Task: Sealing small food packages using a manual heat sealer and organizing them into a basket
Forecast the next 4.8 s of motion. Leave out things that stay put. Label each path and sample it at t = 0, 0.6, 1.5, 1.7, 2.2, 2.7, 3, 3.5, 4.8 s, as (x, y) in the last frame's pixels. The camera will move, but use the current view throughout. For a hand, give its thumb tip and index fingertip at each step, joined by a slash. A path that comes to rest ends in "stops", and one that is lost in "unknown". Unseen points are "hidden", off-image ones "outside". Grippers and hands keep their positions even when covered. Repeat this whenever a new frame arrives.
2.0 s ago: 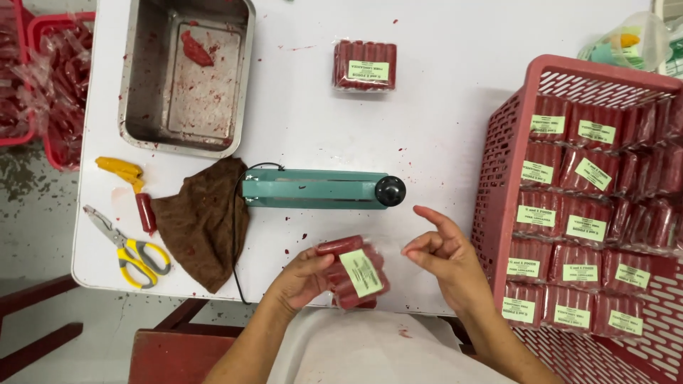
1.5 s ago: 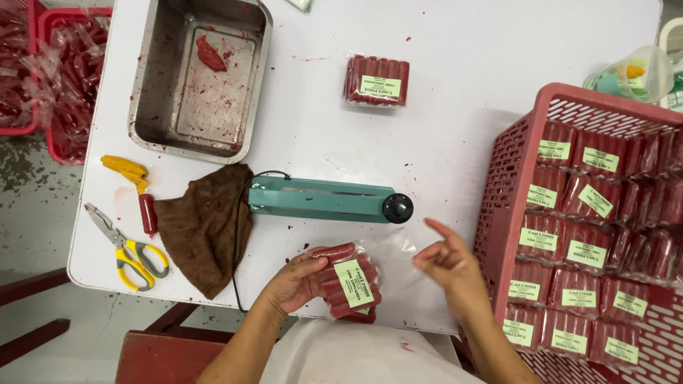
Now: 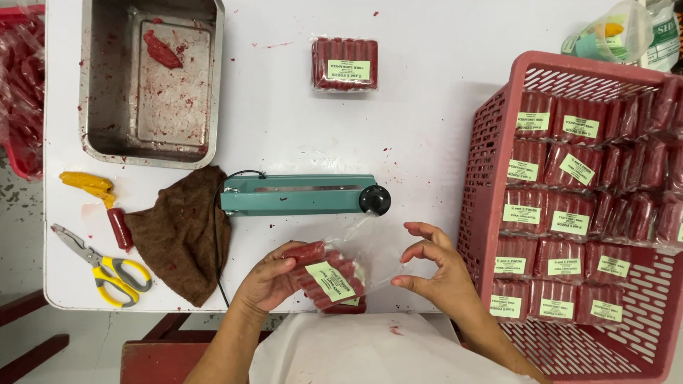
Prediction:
labelled sausage pack: (326, 276) (321, 282) (309, 223) (311, 225) (307, 224) (307, 225) stops
left hand: (295, 263)/(311, 249) (288, 270)/(300, 254) (283, 238)/(292, 228) (286, 243)/(295, 233) (282, 237)/(290, 224) (281, 236)/(289, 223) (281, 240)/(288, 226) (281, 237)/(290, 223) (293, 241)/(295, 228)
right hand: (391, 281)/(403, 267) (422, 232)/(415, 240) (343, 189)/(341, 184) (361, 179)/(354, 174) (367, 172)/(356, 166) (367, 171)/(356, 167) (367, 172)/(356, 167) (367, 173)/(356, 168) (362, 174)/(353, 167)

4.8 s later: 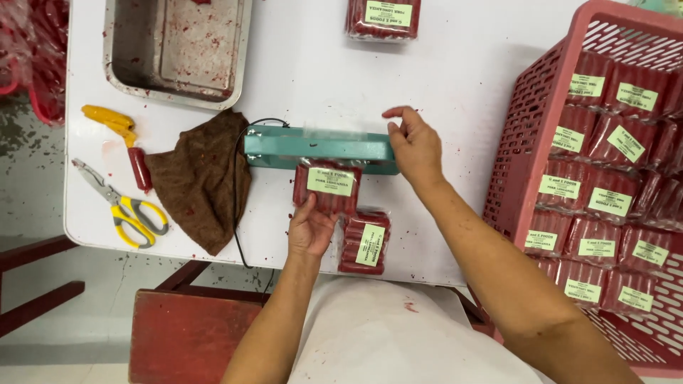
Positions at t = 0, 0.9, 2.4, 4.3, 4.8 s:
teal heat sealer: (322, 149) (337, 150) stops
labelled sausage pack: (328, 187) (371, 249) outside hidden hidden
left hand: (314, 197)/(315, 185) (369, 249)/(359, 233) outside unknown
right hand: (394, 128)/(385, 119) (396, 270)/(399, 248) outside unknown

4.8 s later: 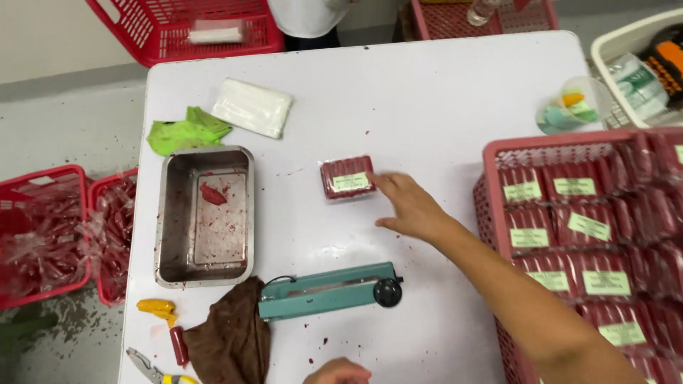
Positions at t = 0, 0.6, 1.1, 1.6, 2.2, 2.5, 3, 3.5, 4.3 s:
teal heat sealer: (329, 292) (329, 292) (329, 292) (329, 292) (329, 292) (329, 292) (329, 292) (329, 302) (334, 309)
stack of labelled sausage packs: (348, 178) (348, 178) (352, 179) (358, 230) stops
labelled sausage pack: hidden hidden hidden hidden (343, 240) (359, 353) outside (364, 382) outside
left hand: outside/(368, 368) (352, 255)/(351, 222) (372, 169)/(357, 157) (348, 213)/(332, 215) (330, 218)/(357, 213) (342, 343)/(364, 314) outside (346, 377)/(351, 356) outside/(342, 382)
right hand: (379, 227)/(368, 182) (341, 195)/(335, 139) (364, 159)/(383, 174) (359, 214)/(380, 196) (359, 217)/(345, 199) (377, 352)/(390, 345) (406, 328)/(402, 307) (382, 291)/(374, 284) (460, 307)/(460, 282)

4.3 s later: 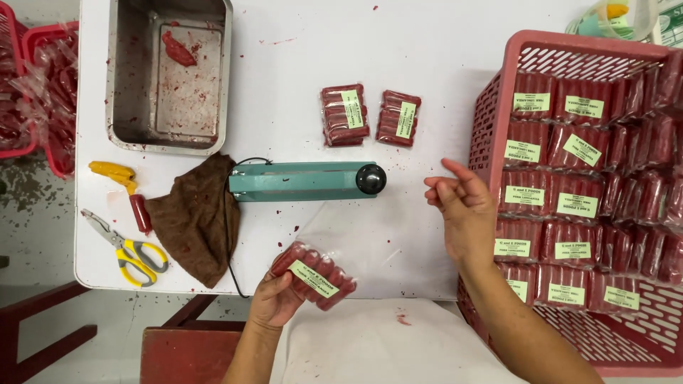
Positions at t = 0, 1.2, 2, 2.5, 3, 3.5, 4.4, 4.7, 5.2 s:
teal heat sealer: (306, 181) (291, 183) (297, 175) (300, 174) (292, 179) (296, 179) stops
labelled sausage pack: (314, 276) (333, 230) (312, 214) stops
left hand: (291, 275)/(305, 251) (312, 227)/(315, 218) (292, 217)/(296, 204) (300, 221)/(300, 206) (297, 216)/(301, 201) (298, 220)/(301, 206) (302, 223)/(300, 208) stops
right hand: (438, 189)/(444, 165) (339, 177)/(335, 163) (360, 154)/(349, 150) (368, 162)/(352, 155) (364, 170)/(347, 156) (365, 169)/(349, 155) (363, 158)/(349, 156) (363, 157)/(350, 156) (357, 156)/(346, 153)

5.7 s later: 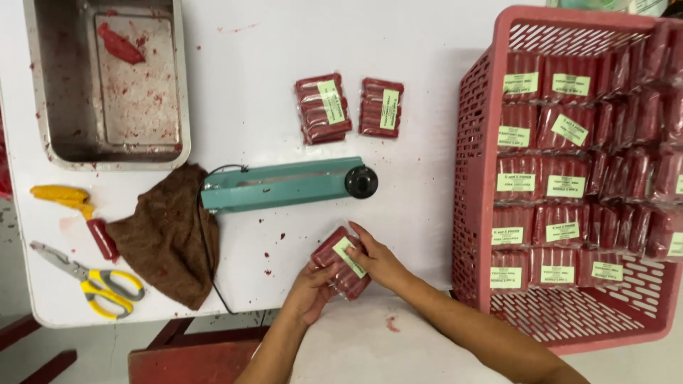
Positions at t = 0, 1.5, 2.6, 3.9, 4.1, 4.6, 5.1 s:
labelled sausage pack: (344, 261) (350, 241) stops
labelled sausage pack: (381, 108) (357, 281) (307, 216) (296, 220) (296, 220) (294, 219) (292, 215)
left hand: (341, 265)/(338, 247) (346, 230)/(384, 239) (287, 229)/(290, 215) (288, 226)/(281, 211) stops
right hand: (349, 246)/(351, 222) (365, 247)/(363, 239) (336, 170)/(332, 165) (348, 159)/(336, 156) stops

